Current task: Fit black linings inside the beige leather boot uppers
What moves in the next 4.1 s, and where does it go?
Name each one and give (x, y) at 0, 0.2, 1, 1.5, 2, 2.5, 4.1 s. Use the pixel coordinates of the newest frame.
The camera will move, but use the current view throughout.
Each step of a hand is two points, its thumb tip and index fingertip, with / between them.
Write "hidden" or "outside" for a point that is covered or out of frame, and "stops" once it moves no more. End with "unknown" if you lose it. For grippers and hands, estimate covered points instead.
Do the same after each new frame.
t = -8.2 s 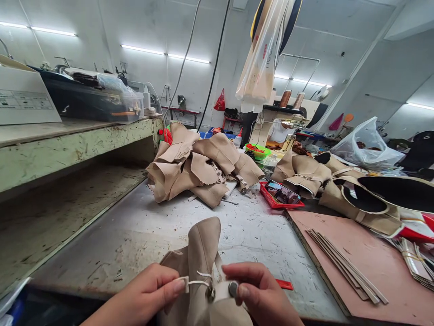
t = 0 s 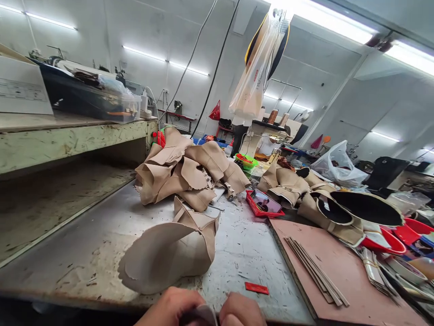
beige leather boot upper with buckle: (175, 249) (175, 249) (175, 249) (192, 240) (202, 237) stops
pale gray toe insert: hidden (227, 293) (148, 314) (185, 267) (194, 262) (195, 263) hidden

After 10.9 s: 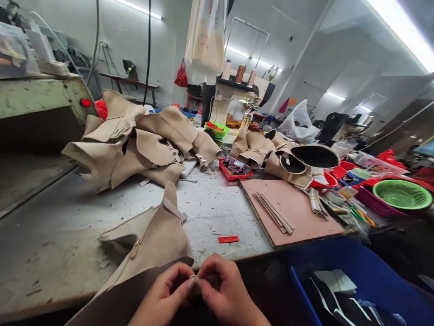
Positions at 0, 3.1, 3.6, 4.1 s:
beige leather boot upper with buckle: (144, 254) outside (115, 317) (132, 306)
left hand: (199, 281)/(195, 291) outside (17, 305)/(39, 295) (62, 308)/(90, 289)

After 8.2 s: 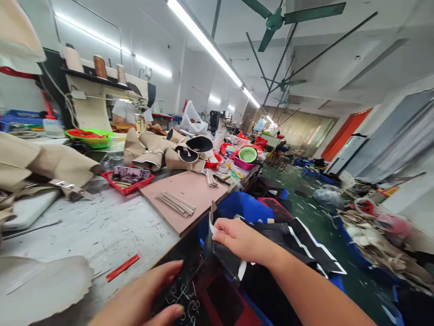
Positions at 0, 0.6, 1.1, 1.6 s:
black lining with white and beige trim: (229, 256) (178, 259) (140, 295) (107, 291)
left hand: (184, 305)/(184, 260) (177, 259)/(169, 239) (109, 268)/(128, 267) (83, 224)/(98, 217)
right hand: (213, 236)/(218, 243) (188, 261)/(194, 223) (189, 235)/(182, 208) (154, 272)/(107, 283)

